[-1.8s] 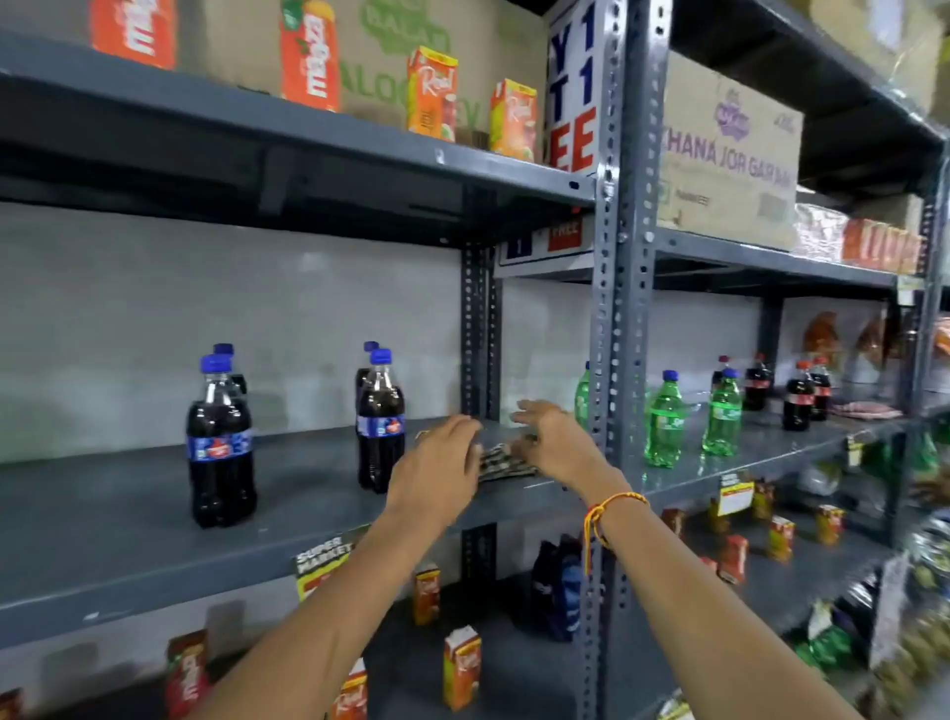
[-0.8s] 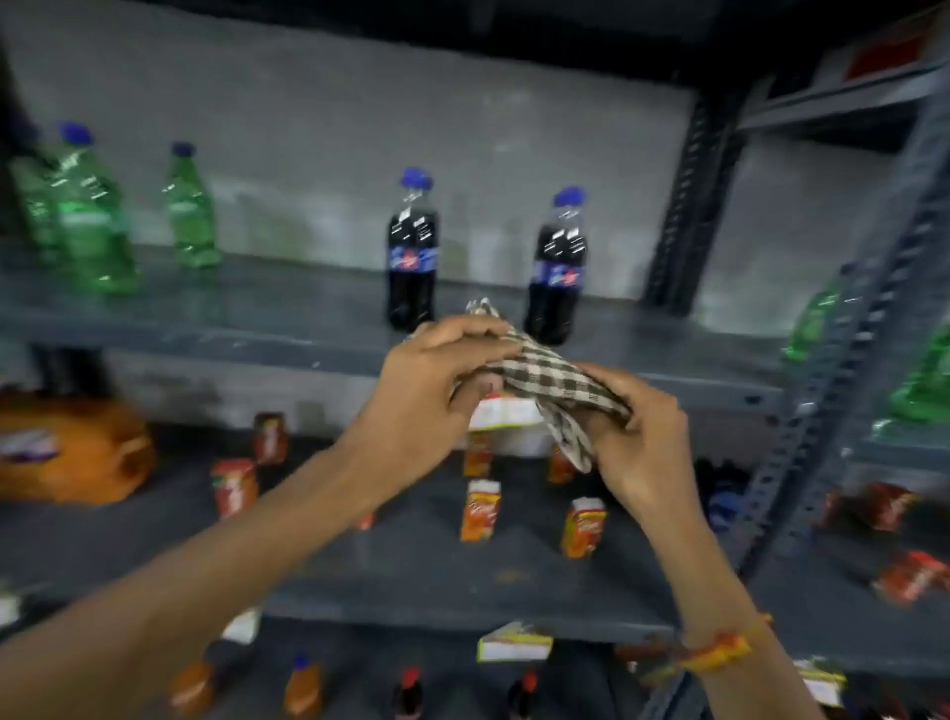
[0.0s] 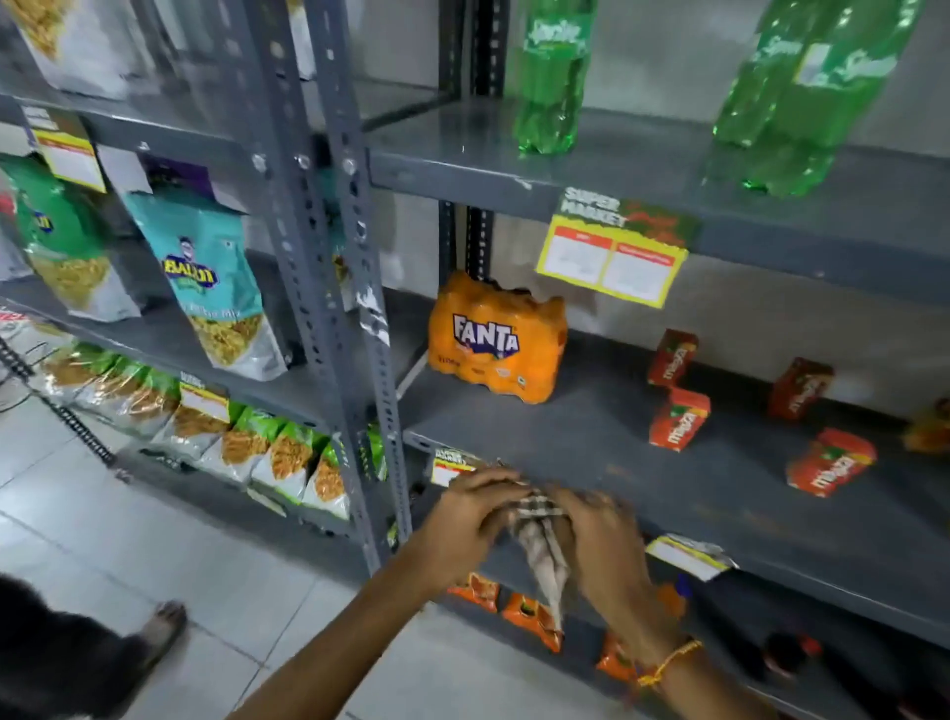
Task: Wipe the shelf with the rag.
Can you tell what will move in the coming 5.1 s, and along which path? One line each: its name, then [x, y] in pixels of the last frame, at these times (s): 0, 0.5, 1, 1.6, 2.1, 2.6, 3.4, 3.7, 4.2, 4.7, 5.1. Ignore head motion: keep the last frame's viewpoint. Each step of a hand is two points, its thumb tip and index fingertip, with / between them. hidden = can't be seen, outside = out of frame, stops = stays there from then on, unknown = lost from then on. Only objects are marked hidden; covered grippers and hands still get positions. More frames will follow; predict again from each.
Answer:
checkered rag: [539, 531] [498, 417] [506, 423] [524, 424] [658, 491] [708, 491] [929, 582] [807, 527] outside outside outside
left hand: [503, 508]/[523, 490] [472, 428]/[489, 412] [454, 409]/[453, 395] [465, 416]/[460, 394] [569, 460]/[559, 432] [565, 454]/[554, 428] [761, 525]/[742, 498] [765, 519]/[746, 498] [900, 571]/[850, 549] outside/[920, 547] outside
right hand: [551, 520]/[540, 495] [512, 440]/[504, 413] [491, 436]/[477, 413] [512, 443]/[494, 410] [672, 512]/[664, 484] [709, 529]/[701, 482] [929, 609]/[921, 583] [817, 561]/[792, 525] outside/[939, 558] outside outside

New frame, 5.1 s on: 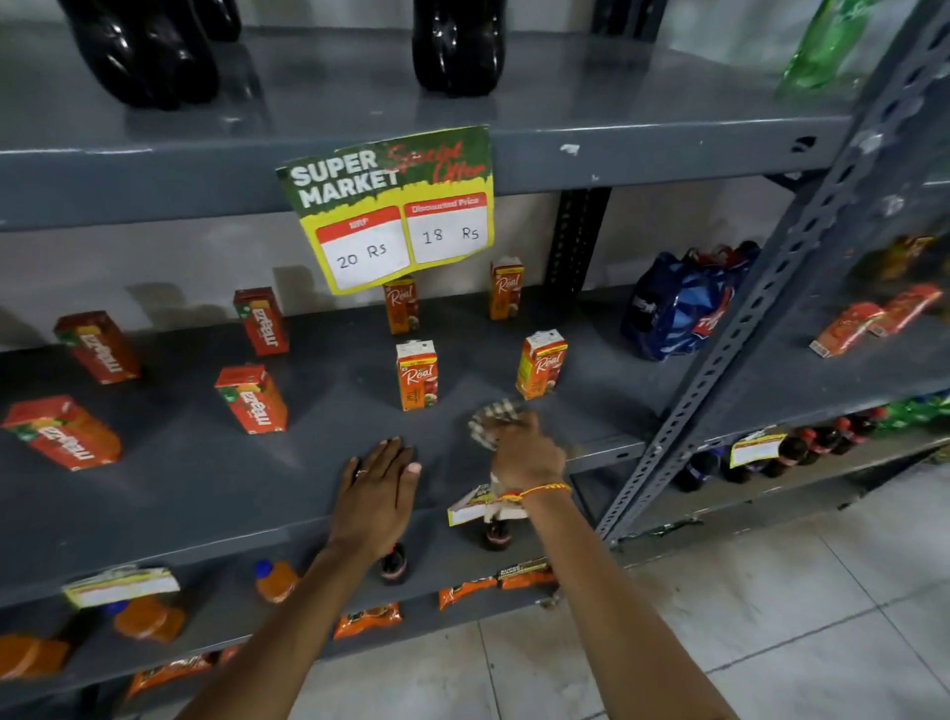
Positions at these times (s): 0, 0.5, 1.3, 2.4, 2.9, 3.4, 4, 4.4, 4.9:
checkered rag: [499, 430] [541, 424] [554, 316] [530, 461] [489, 390] [460, 339] [476, 404] [485, 408] [492, 413]
left hand: [409, 466]/[405, 439] [453, 460]/[448, 437] [459, 446]/[459, 428] [442, 452]/[448, 441] [398, 445]/[405, 443] [401, 445]/[407, 435] [396, 446]/[398, 439] stops
right hand: [508, 457]/[496, 432] [553, 463]/[538, 431] [549, 318]/[549, 316] [544, 497]/[513, 459] unknown

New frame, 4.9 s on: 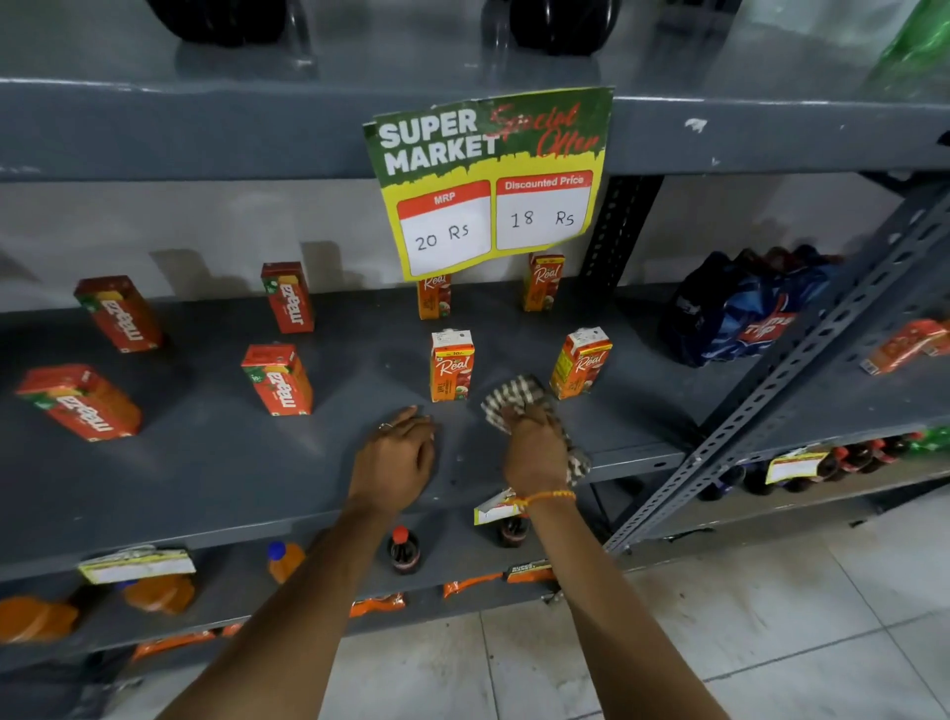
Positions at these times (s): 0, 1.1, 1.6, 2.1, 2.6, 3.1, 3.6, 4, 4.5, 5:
checkered rag: [525, 411] [397, 464] [357, 383] [361, 301] [356, 380] [357, 416] [261, 493] [251, 459] [171, 338] [216, 318]
left hand: [425, 438]/[429, 434] [318, 485]/[332, 467] [285, 472]/[297, 460] [286, 474]/[296, 460] [280, 467]/[292, 456] [281, 483]/[291, 469] [175, 500]/[190, 471] [17, 513]/[60, 505] [29, 494]/[50, 474] [36, 494]/[56, 477]
right hand: [521, 442]/[508, 409] [413, 496]/[377, 458] [381, 407]/[343, 361] [339, 307]/[353, 287] [350, 407]/[339, 372] [386, 449]/[342, 413] [257, 527]/[215, 498] [247, 488]/[214, 447] [191, 358]/[174, 317] [205, 345]/[201, 308]

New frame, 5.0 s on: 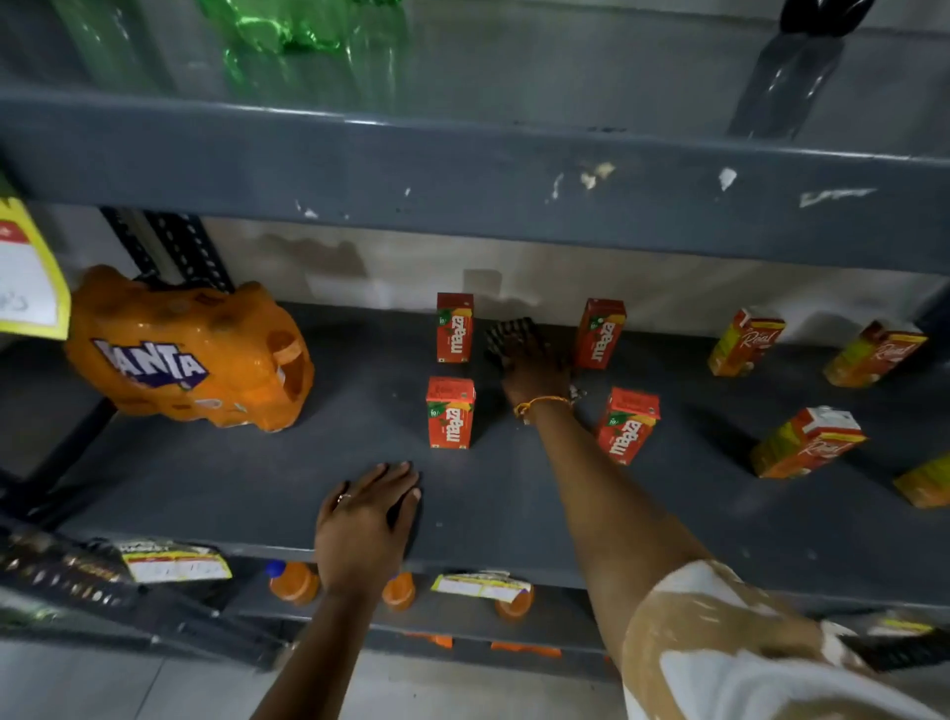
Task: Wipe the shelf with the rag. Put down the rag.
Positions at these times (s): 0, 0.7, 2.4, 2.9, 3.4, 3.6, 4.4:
checkered rag: [520, 341] [546, 549] [349, 359] [309, 562] [246, 480] [183, 475] [254, 557]
left hand: [410, 493]/[410, 476] [404, 513]/[410, 496] [272, 503]/[272, 462] [232, 496]/[258, 446] [181, 478]/[182, 445] [116, 479]/[126, 445] [219, 561]/[235, 526]
right hand: [508, 366]/[504, 329] [605, 583]/[542, 539] [335, 377]/[348, 347] [359, 595]/[292, 541] [228, 544]/[207, 499] [199, 501]/[144, 472] [278, 579]/[217, 553]

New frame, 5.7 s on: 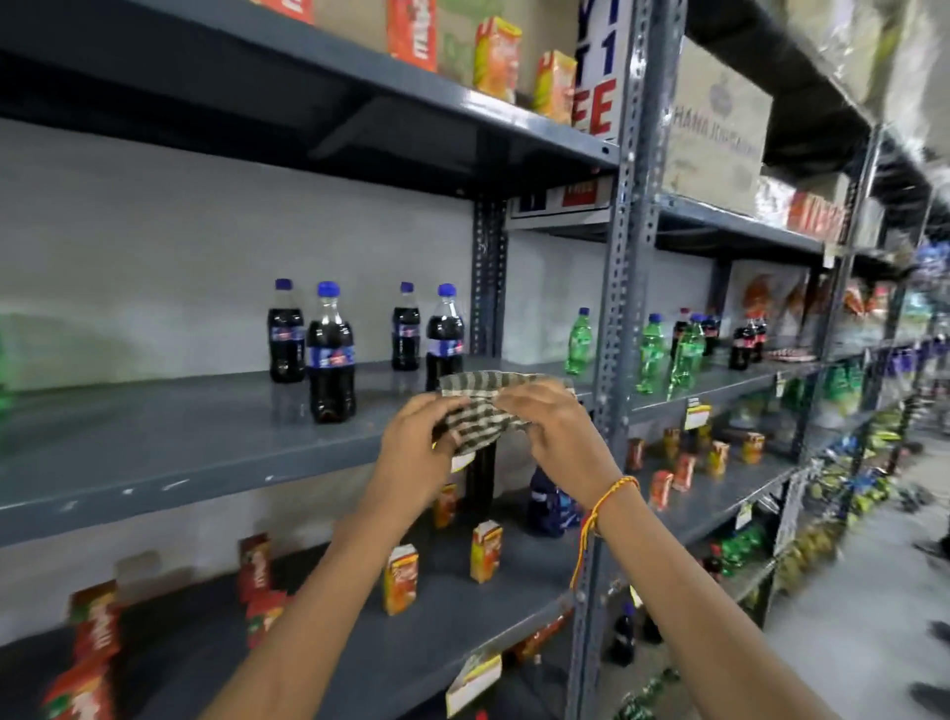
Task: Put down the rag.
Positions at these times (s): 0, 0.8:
checkered rag: [482, 408] [524, 382]
left hand: [449, 438]/[466, 402] [504, 382]/[506, 373]
right hand: [547, 428]/[499, 403] [557, 379]/[529, 358]

